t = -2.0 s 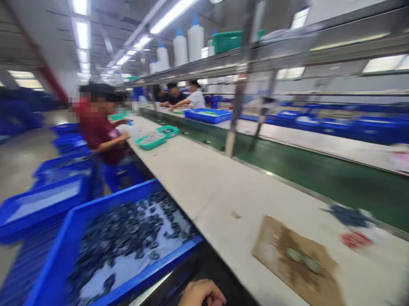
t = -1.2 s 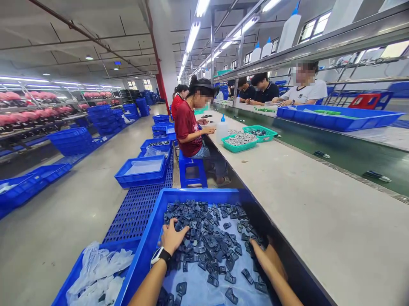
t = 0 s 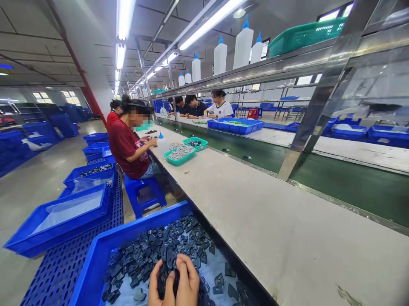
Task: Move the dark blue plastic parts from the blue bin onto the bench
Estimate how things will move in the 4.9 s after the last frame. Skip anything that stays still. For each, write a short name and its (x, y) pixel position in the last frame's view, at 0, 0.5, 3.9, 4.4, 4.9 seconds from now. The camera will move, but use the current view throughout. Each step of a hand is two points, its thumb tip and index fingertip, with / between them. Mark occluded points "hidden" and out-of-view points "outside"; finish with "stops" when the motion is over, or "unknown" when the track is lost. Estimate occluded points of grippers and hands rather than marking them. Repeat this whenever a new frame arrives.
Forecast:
white plastic liner sheet: (141, 293) (141, 293) (155, 303) hidden hidden
handful of dark blue plastic parts: (171, 272) (278, 226) (266, 242) stops
left hand: (166, 271)/(163, 263) (275, 229)/(271, 210) (149, 284)/(148, 284) unknown
right hand: (179, 255)/(178, 254) (298, 225)/(290, 222) unknown

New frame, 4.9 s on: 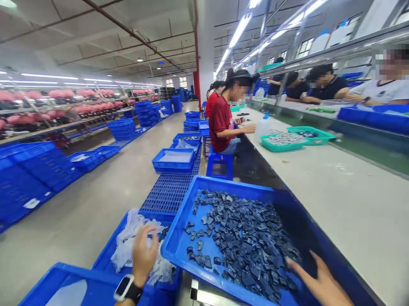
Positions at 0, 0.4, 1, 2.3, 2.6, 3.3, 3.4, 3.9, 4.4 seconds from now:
handful of dark blue plastic parts: hidden (245, 246) (245, 232) outside outside hidden hidden hidden hidden
handful of dark blue plastic parts: hidden hidden hidden hidden hidden (248, 213) (252, 218) (259, 224) (270, 216)
left hand: (155, 233)/(157, 229) (238, 228)/(225, 223) (246, 224)/(242, 218) outside outside (238, 196)/(227, 190) (249, 204)/(239, 198) (261, 217)/(257, 214) (271, 208)/(264, 203)
right hand: (297, 251)/(304, 250) (261, 234)/(268, 235) (253, 222)/(254, 222) outside outside (271, 210)/(275, 209) (263, 214)/(268, 212) (267, 215)/(267, 215) unknown

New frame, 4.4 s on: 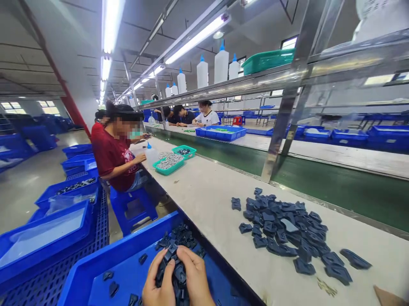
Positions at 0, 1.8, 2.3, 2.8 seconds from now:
handful of dark blue plastic parts: hidden outside outside (179, 272)
left hand: (170, 259)/(167, 252) outside (177, 298)/(172, 296) (180, 267)/(171, 252)

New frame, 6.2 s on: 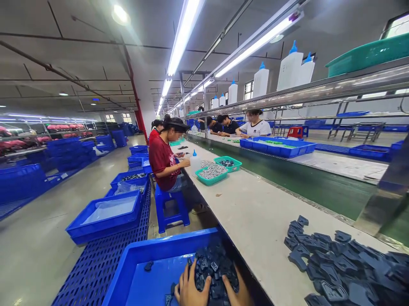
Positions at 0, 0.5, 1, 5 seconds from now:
handful of dark blue plastic parts: (214, 279) (221, 285) (216, 294) hidden
left hand: (203, 277)/(194, 261) (219, 278)/(218, 272) (213, 284)/(210, 275) outside

